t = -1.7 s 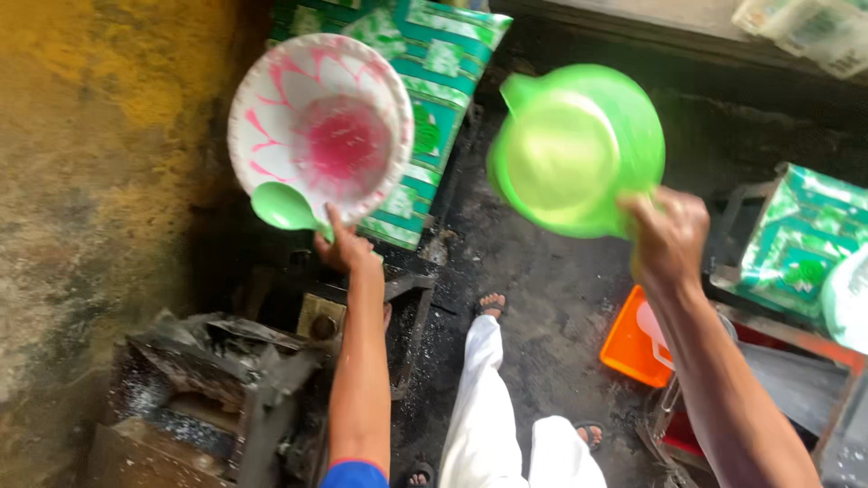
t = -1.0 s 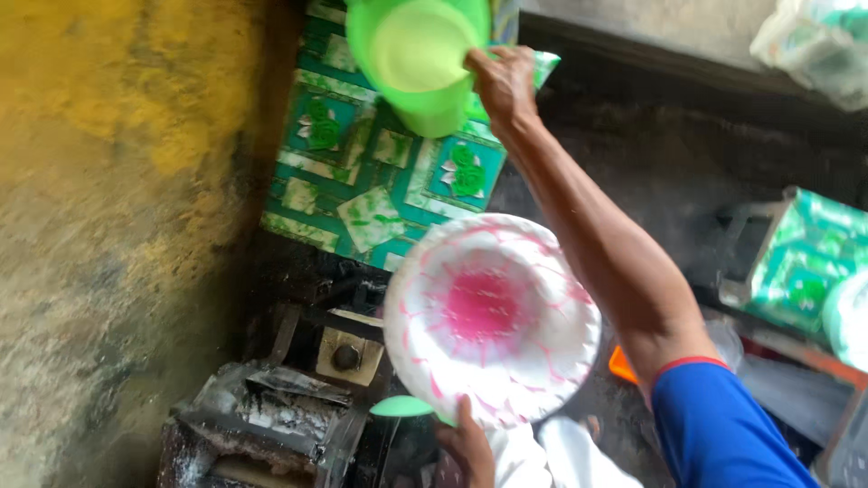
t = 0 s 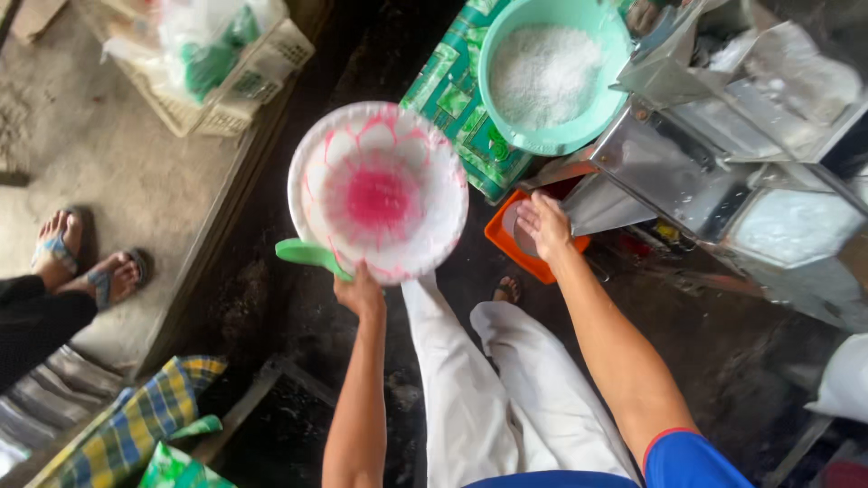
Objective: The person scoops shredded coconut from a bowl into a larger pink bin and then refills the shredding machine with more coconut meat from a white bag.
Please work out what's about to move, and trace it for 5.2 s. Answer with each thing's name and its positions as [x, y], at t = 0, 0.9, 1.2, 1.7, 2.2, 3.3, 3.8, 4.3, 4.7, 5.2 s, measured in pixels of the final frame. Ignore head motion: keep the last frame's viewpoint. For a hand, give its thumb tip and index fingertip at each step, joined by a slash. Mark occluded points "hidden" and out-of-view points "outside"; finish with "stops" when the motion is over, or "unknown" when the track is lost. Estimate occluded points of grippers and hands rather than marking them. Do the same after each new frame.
white bowl with pink flower pattern: [378, 192] outside [578, 26] [611, 68] [611, 68] hidden hidden hidden hidden hidden
green plastic scoop spoon: [309, 253] outside [508, 1] [456, 63] [596, 327] outside outside outside outside outside
mint green plastic basin: [555, 72] [532, 95] [499, 157] [573, 306] outside outside outside outside outside outside
left hand: [367, 258]/[347, 255] [469, 11]/[467, 10] [497, 43]/[490, 43] [459, 89]/[442, 105] [609, 354]/[604, 350] outside outside outside outside outside
right hand: [534, 189]/[537, 192] [487, 187]/[494, 189] [466, 249]/[478, 243] [543, 396]/[549, 374] outside outside outside outside outside outside

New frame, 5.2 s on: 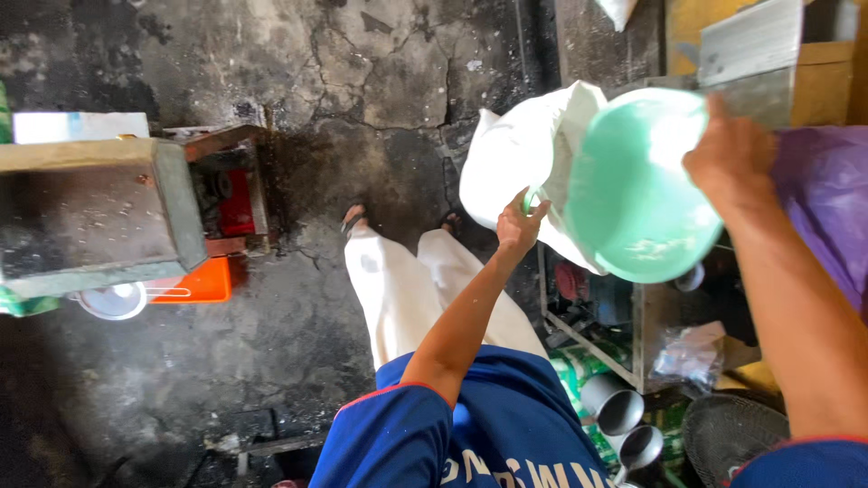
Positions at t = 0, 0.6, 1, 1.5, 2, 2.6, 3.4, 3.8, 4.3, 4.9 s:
green plastic scoop spoon: [537, 169] [516, 141] [517, 122] [504, 112] [492, 126] [420, 183] [298, 289] [320, 264] [376, 242] [462, 208]
mint green plastic basin: [646, 186] [595, 193] [604, 182] [634, 168] [652, 188] [721, 164] outside outside outside outside
left hand: [547, 199]/[527, 185] [545, 187]/[530, 183] [530, 175]/[524, 154] [523, 169]/[518, 145] [509, 179]/[488, 152] [437, 224]/[429, 206] [319, 315]/[317, 309] [344, 281]/[345, 284] unknown
right hand: [701, 149]/[707, 114] [653, 206]/[647, 174] [633, 207]/[633, 192] [655, 216]/[655, 196] [689, 248]/[721, 208] [744, 241]/[813, 236] outside outside [822, 79]/[793, 98] [725, 182]/[744, 182]

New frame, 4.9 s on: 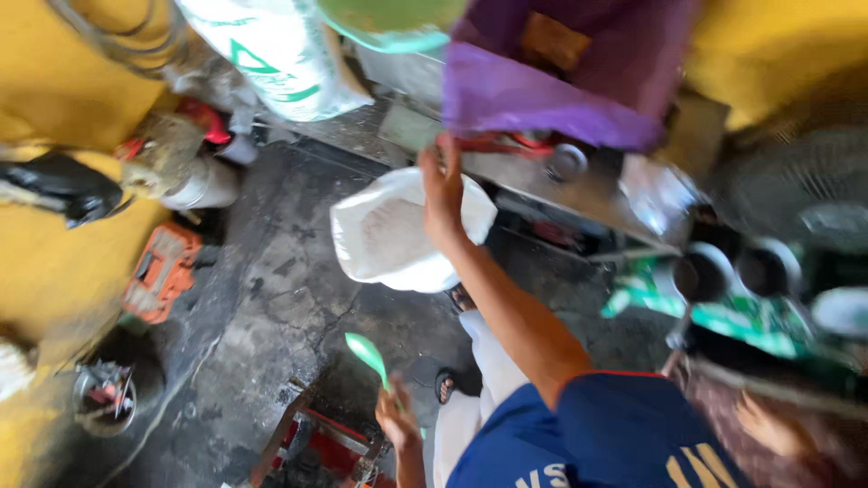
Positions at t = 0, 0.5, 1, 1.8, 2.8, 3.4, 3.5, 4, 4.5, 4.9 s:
green plastic scoop spoon: [366, 355] [557, 322] [767, 297] outside outside [627, 372] [546, 412] outside outside outside
pink plastic basin: hidden outside outside outside outside [579, 413] [523, 454] outside outside outside
left hand: [399, 380]/[403, 380] [539, 369]/[534, 344] [651, 354]/[641, 339] outside/[864, 274] outside outside outside outside outside outside
right hand: [427, 162]/[443, 138] [564, 355]/[557, 345] [758, 333]/[743, 337] outside outside [688, 396]/[675, 380] [613, 420]/[591, 409] outside outside outside

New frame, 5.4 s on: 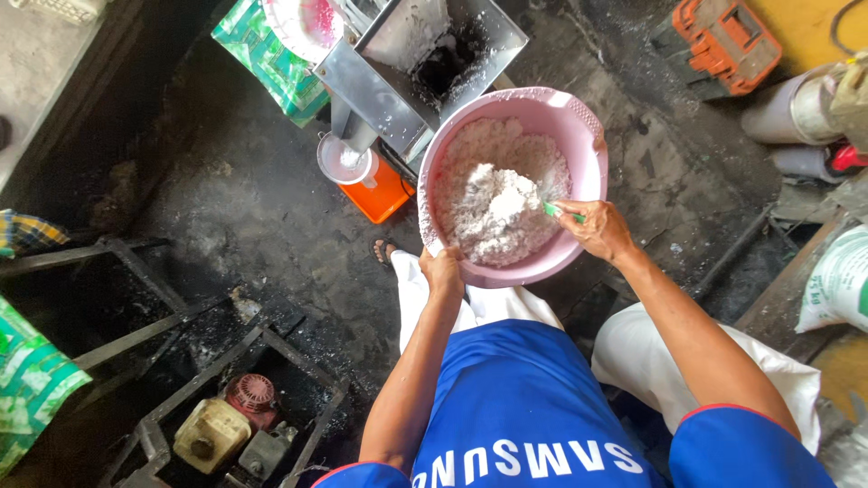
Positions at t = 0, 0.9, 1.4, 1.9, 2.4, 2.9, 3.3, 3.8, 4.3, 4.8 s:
green plastic scoop spoon: [532, 203] [483, 38] [535, 112] [509, 189] [513, 196] [515, 102] [463, 30] [559, 182] [518, 206] [523, 177]
right hand: [562, 214]/[553, 199] [528, 62]/[522, 53] [595, 126]/[586, 119] [526, 195]/[520, 186] [552, 205]/[542, 193] [565, 118]/[558, 108] [518, 68]/[510, 37] [576, 195]/[587, 208] [529, 210]/[520, 200] [567, 194]/[557, 183]

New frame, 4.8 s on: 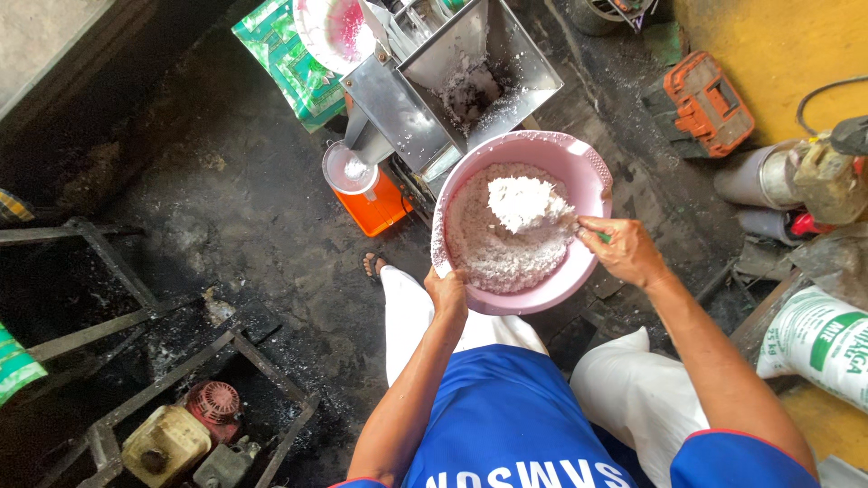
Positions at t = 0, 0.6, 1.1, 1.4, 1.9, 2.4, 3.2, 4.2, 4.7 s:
green plastic scoop spoon: [542, 211] [495, 71] [570, 240] [533, 251] [531, 247] [537, 230] [500, 30] [541, 189] [524, 244]
right hand: [584, 232]/[575, 220] [535, 102]/[531, 87] [598, 253]/[593, 252] [546, 262]/[537, 252] [544, 256]/[536, 245] [572, 250]/[562, 236] [540, 65]/[534, 53] [574, 218]/[564, 207] [544, 255]/[532, 242]

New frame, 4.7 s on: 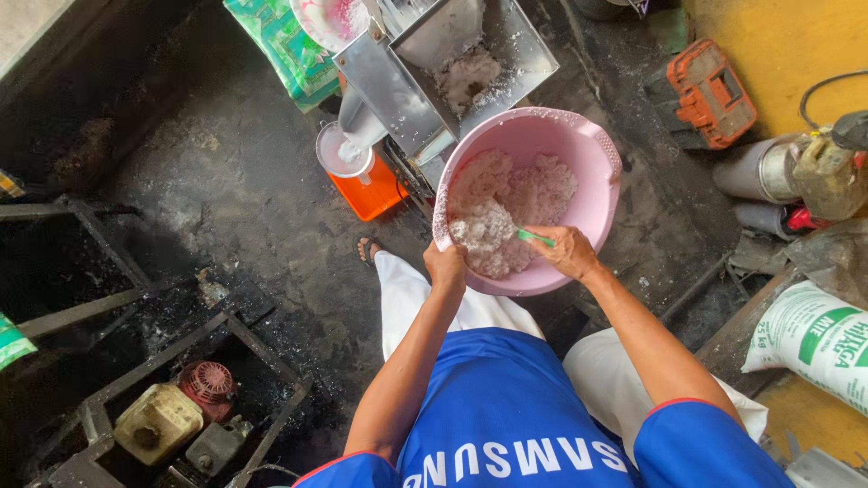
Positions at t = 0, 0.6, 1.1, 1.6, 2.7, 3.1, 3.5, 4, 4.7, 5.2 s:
green plastic scoop spoon: [513, 230] [542, 181] [477, 11] [530, 99] [509, 237] [532, 216] [530, 105] [541, 81] [555, 171] [502, 237]
right hand: [532, 242]/[521, 228] [572, 200]/[564, 181] [531, 45]/[516, 33] [586, 106]/[577, 104] [530, 250]/[524, 236] [565, 238]/[557, 219] [564, 127]/[555, 112] [597, 120]/[585, 101] [581, 209]/[574, 203] [525, 258]/[516, 246]

